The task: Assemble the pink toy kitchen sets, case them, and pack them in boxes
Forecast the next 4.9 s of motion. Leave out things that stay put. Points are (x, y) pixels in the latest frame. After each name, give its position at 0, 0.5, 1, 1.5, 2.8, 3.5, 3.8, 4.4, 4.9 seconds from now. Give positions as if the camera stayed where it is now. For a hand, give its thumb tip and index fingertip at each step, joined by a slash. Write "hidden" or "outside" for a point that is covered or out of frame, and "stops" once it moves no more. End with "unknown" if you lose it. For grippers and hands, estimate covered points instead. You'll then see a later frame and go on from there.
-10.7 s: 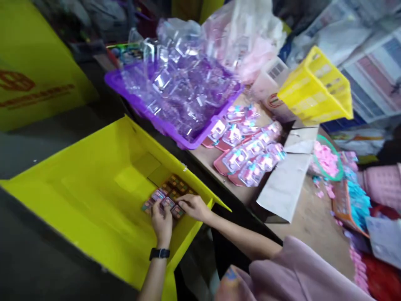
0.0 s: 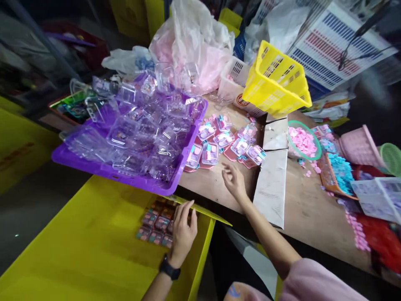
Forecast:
clear-lidded pink toy case: (194, 156) (197, 154) (207, 164) (211, 172) (122, 219) (131, 230) stops
clear-lidded pink toy case: (210, 154) (222, 169) (232, 169) (230, 170) (131, 206) (134, 213) stops
left hand: (192, 211)/(194, 201) (203, 168)/(198, 156) (215, 173)/(209, 160) (211, 166)/(205, 164) (112, 219)/(116, 221) (127, 230)/(127, 232) (128, 230)/(124, 234) (137, 237)/(134, 237) (180, 238)/(183, 232)
right hand: (221, 173)/(216, 165) (229, 169)/(226, 162) (232, 168)/(237, 168) (230, 169)/(230, 164) (129, 212)/(128, 201) unknown

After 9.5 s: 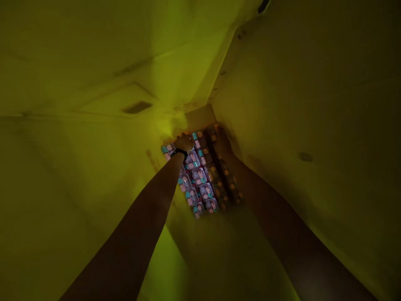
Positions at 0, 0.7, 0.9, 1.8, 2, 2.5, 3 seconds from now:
left hand: (192, 137)/(192, 138) (266, 242)/(264, 230) outside unknown
right hand: (216, 140)/(217, 126) (299, 298)/(308, 258) unknown

